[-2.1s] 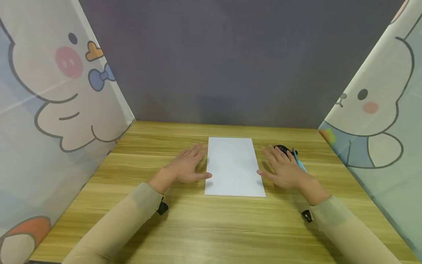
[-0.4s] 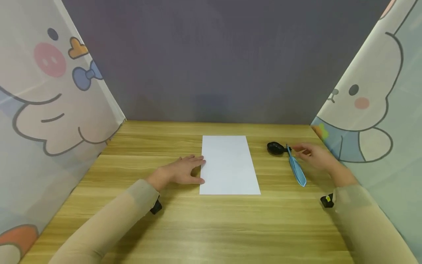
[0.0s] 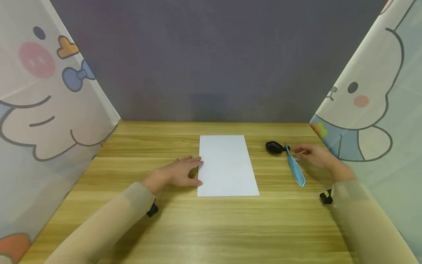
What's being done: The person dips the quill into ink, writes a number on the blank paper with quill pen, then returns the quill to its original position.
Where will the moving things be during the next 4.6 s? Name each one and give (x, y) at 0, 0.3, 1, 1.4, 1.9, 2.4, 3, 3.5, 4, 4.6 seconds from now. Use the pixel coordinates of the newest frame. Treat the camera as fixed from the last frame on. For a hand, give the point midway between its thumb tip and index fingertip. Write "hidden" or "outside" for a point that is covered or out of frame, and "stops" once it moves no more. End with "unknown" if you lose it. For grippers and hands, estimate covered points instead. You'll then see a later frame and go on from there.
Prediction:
blue feather quill pen: (294, 165) (294, 165) (294, 170) (295, 169) (297, 171) (290, 163) (303, 138) (306, 133) (307, 129) (306, 133)
right hand: (298, 154) (293, 155) (290, 156) (292, 157) (295, 159) (293, 157) (296, 146) (294, 141) (291, 141) (289, 143)

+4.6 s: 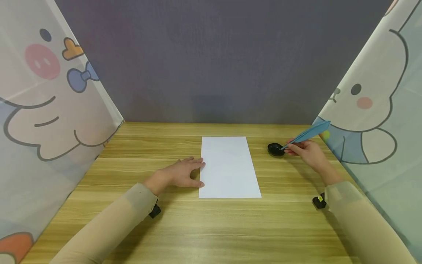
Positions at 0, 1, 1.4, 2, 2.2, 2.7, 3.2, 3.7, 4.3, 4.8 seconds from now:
blue feather quill pen: (307, 135) (304, 136) (302, 136) (299, 135) (301, 135) (301, 135) (301, 134) (287, 129) (266, 128) (256, 125)
right hand: (291, 144) (288, 145) (288, 146) (285, 147) (286, 147) (287, 147) (284, 142) (270, 138) (251, 138) (242, 134)

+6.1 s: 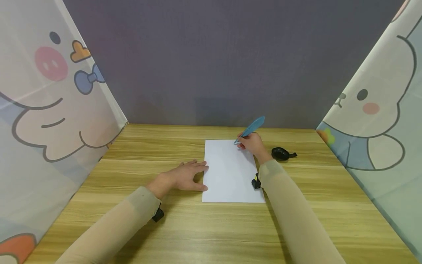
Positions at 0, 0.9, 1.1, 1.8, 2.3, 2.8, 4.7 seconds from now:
blue feather quill pen: (251, 129) (250, 129) (249, 130) (249, 130) (247, 130) (242, 131) (231, 138)
right hand: (239, 138) (239, 138) (238, 138) (238, 139) (236, 139) (231, 141) (220, 153)

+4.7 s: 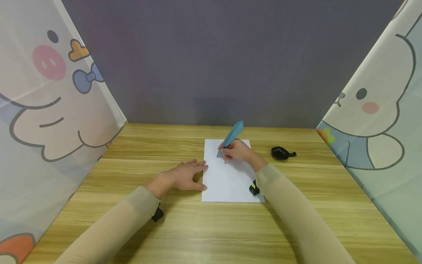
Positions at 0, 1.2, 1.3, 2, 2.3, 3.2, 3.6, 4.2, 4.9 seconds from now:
blue feather quill pen: (231, 137) (228, 143) (227, 145) (227, 149) (228, 151) (233, 155) (236, 157) (241, 160) (248, 161)
right hand: (219, 152) (216, 161) (216, 162) (216, 168) (217, 170) (221, 176) (224, 178) (230, 182) (238, 183)

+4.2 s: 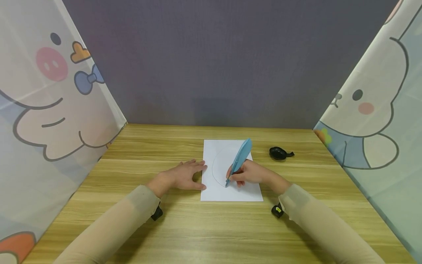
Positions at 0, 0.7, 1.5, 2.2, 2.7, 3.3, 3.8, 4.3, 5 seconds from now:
blue feather quill pen: (239, 160) (247, 161) (256, 159) (261, 154) (263, 151) (264, 145) (263, 142) (262, 140) (258, 139)
right hand: (229, 181) (236, 182) (247, 180) (252, 175) (254, 171) (254, 164) (252, 159) (250, 156) (247, 153)

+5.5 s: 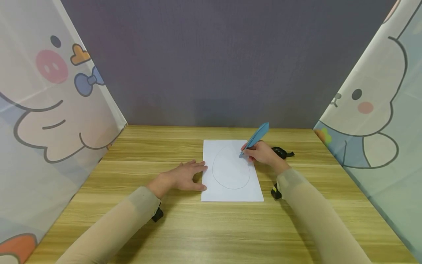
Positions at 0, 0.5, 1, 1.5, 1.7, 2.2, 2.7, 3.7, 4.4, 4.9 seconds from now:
blue feather quill pen: (255, 138) (251, 138) (247, 137) (241, 137) (239, 137) (234, 138) (230, 139) (228, 140) (263, 138) (278, 143)
right hand: (244, 152) (240, 152) (236, 152) (230, 152) (229, 152) (224, 153) (220, 155) (216, 157) (248, 153) (264, 158)

